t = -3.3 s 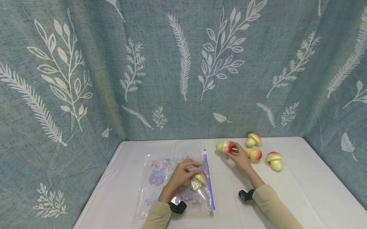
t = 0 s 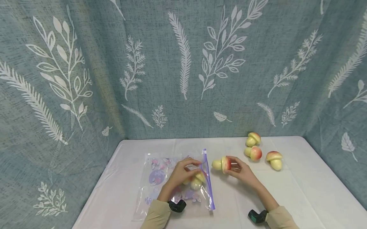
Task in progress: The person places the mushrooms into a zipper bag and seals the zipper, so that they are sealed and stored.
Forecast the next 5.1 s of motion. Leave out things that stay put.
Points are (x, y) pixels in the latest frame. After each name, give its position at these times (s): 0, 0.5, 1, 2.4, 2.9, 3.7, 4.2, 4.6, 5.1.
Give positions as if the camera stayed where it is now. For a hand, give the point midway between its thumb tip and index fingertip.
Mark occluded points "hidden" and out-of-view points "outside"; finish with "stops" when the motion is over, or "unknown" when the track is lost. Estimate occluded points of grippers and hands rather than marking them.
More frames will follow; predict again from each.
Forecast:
yellow toy mushroom with red cap: (222, 165) (221, 168) (219, 171) (214, 172) (212, 173) (210, 174) (209, 173) stops
yellow toy mushroom with red cap: (198, 181) (198, 181) (198, 181) (194, 182) (192, 182) (190, 183) (189, 183) stops
right hand: (217, 163) (217, 166) (214, 168) (209, 170) (207, 171) (205, 171) (204, 171) stops

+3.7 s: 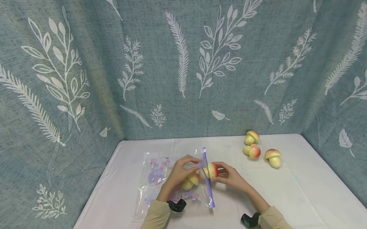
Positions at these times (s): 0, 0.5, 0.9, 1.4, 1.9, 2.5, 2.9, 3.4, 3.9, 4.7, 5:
yellow toy mushroom with red cap: (209, 172) (208, 172) (207, 172) (206, 171) (204, 171) (202, 172) (202, 172) (201, 172) stops
yellow toy mushroom with red cap: (190, 181) (189, 182) (189, 182) (188, 183) (187, 183) (185, 185) (185, 185) stops

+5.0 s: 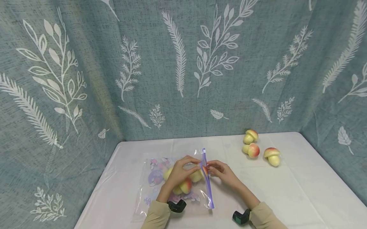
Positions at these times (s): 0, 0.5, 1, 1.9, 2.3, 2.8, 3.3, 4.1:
right hand: (201, 165) (203, 164) (206, 162) (213, 158) (216, 157) (220, 155) (223, 153) (228, 150)

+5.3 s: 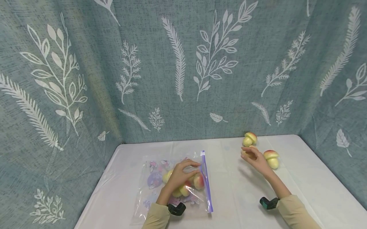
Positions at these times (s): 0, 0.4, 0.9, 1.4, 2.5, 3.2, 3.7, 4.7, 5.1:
right hand: (233, 150) (236, 150) (238, 149) (241, 148) (249, 146) (253, 147) (256, 149) (259, 151) (259, 151)

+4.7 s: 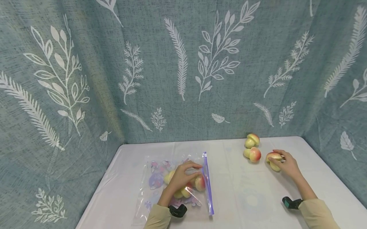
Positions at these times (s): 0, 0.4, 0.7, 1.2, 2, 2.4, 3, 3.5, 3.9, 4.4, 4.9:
yellow toy mushroom with red cap: (274, 160) (274, 160) (274, 161) (273, 160) (268, 157) (266, 155) (259, 155) (255, 155) (253, 155) (248, 157) (244, 158)
right hand: (261, 153) (262, 153) (262, 153) (262, 152) (258, 149) (255, 148) (249, 147) (244, 148) (242, 148) (239, 149) (234, 150)

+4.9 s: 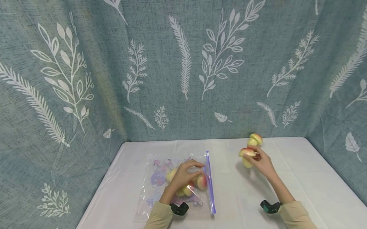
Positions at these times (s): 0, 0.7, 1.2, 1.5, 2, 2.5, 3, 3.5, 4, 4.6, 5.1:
yellow toy mushroom with red cap: (248, 156) (241, 159) (236, 161) (234, 162) (228, 164) (224, 166) (221, 168) (217, 171) (215, 171) (214, 173) (211, 173)
right hand: (237, 149) (231, 152) (226, 153) (224, 155) (219, 157) (215, 160) (212, 162) (208, 164) (206, 165) (206, 165) (204, 167)

